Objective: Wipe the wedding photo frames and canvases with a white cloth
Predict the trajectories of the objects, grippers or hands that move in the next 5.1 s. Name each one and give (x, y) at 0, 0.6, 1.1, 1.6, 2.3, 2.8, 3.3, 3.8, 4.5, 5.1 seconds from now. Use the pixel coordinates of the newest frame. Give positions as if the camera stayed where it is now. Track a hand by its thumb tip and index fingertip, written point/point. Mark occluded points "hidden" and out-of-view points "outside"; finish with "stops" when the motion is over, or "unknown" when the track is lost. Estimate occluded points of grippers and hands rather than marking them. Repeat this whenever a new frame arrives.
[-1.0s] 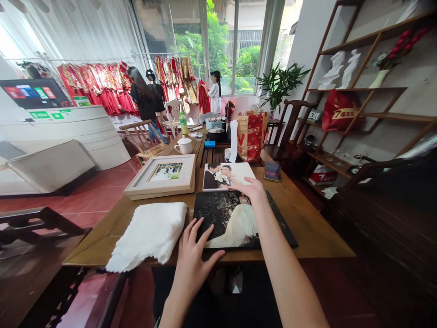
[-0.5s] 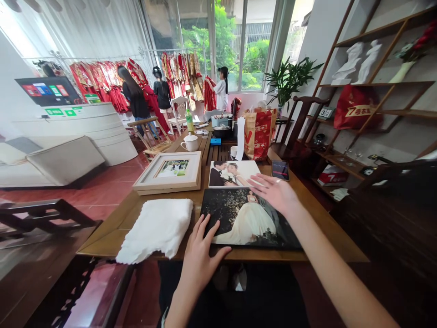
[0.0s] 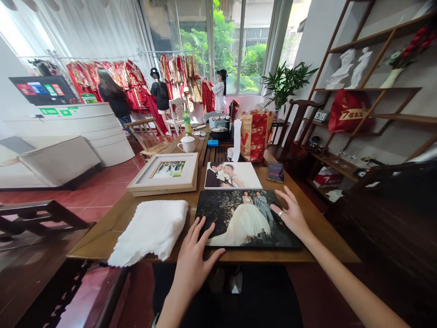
white cloth: (152, 231) (152, 231) (152, 231) (152, 231) (211, 209) (230, 213) (212, 206) (205, 205) (207, 195) (216, 209)
left hand: (219, 247)/(216, 224) outside unknown
right hand: (273, 205)/(274, 191) (267, 208)/(263, 199) (267, 208)/(264, 198) (269, 208)/(267, 197) (270, 204)/(267, 197) (270, 205)/(270, 193) (264, 209)/(260, 199) stops

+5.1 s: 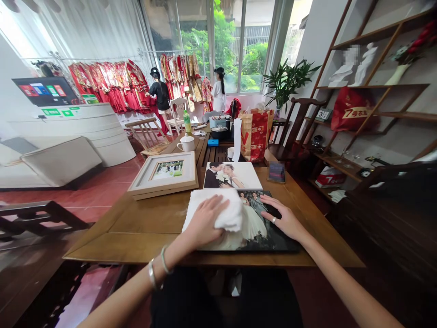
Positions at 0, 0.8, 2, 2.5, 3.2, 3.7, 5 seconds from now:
white cloth: (214, 210) (207, 208) (210, 221) (213, 202) (218, 252) (235, 215) (255, 213)
left hand: (216, 230)/(230, 206) (209, 225)/(221, 204) (214, 243)/(228, 214) (221, 213)/(222, 193) (222, 285)/(232, 235) (249, 235)/(243, 203) (268, 232)/(261, 202)
right hand: (262, 212)/(258, 200) (262, 212)/(258, 200) (267, 207)/(260, 198) (267, 207)/(260, 198) (267, 208)/(259, 199) (267, 207)/(259, 198) (278, 198)/(266, 192)

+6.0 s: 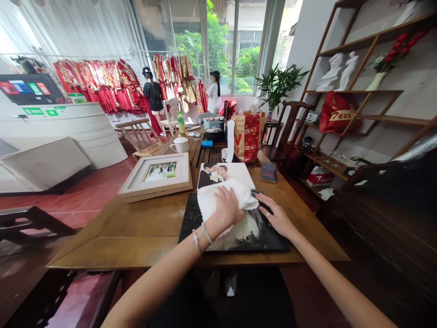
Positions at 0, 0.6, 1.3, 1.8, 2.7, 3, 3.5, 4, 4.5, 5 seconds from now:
white cloth: (225, 198) (242, 231) (245, 264) (230, 205) (223, 216) (219, 240) (213, 216) (203, 207) (198, 230) (202, 203)
left hand: (241, 211)/(232, 189) (255, 253)/(252, 215) (264, 313)/(268, 251) (242, 223)/(244, 197) (231, 239)/(240, 209) (222, 273)/(240, 231) (221, 236)/(229, 207) (209, 223)/(218, 203) (195, 254)/(215, 222) (204, 220)/(212, 202)

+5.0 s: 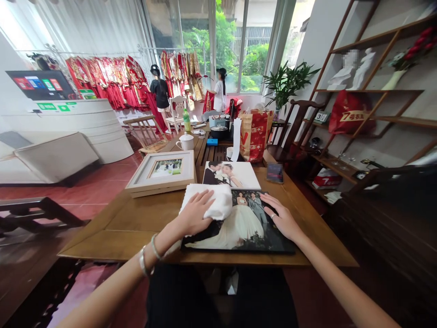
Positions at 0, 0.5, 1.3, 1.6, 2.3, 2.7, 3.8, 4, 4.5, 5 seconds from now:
white cloth: (206, 201) (208, 242) (227, 240) (232, 218) (246, 249) (241, 201) (263, 252) (260, 248) (244, 206) (250, 218)
left hand: (208, 217)/(216, 200) (203, 273)/(230, 232) (242, 273)/(247, 227) (244, 242)/(248, 210) (263, 291)/(267, 238) (255, 220)/(252, 194) (287, 287)/(277, 235) (287, 285)/(273, 233) (260, 226)/(256, 197) (263, 241)/(262, 208)

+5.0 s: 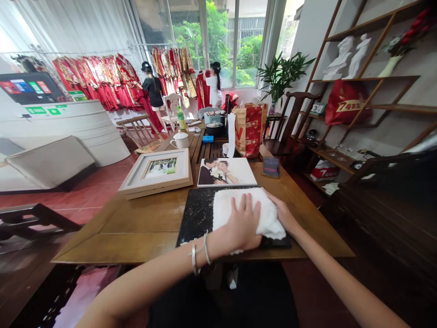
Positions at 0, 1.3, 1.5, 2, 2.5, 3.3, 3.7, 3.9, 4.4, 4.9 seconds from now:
white cloth: (247, 214) (238, 207) (242, 247) (234, 192) (232, 228) (218, 239) (203, 193) (195, 198) (195, 234) (193, 215)
left hand: (260, 236)/(258, 203) (252, 228)/(255, 199) (259, 282)/(263, 232) (247, 205)/(247, 186) (246, 257)/(253, 221) (226, 268)/(241, 229) (212, 200)/(215, 187) (202, 210)/(206, 196) (194, 259)/(213, 227) (202, 235)/(209, 206)

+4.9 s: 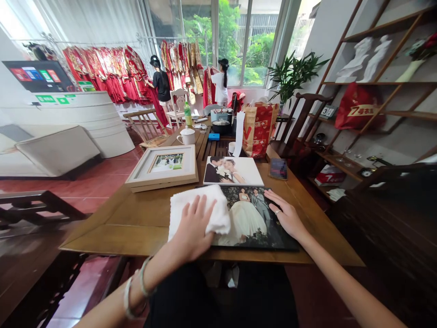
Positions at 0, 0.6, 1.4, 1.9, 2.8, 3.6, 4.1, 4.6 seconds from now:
white cloth: (199, 211) (207, 194) (226, 198) (240, 242) (251, 247) (254, 237) (248, 202) (261, 246)
left hand: (207, 232)/(215, 204) (217, 207)/(221, 188) (238, 214)/(240, 191) (257, 276)/(261, 229) (272, 286)/(273, 236) (274, 270)/(272, 226) (263, 222)/(261, 194) (283, 285)/(279, 233)

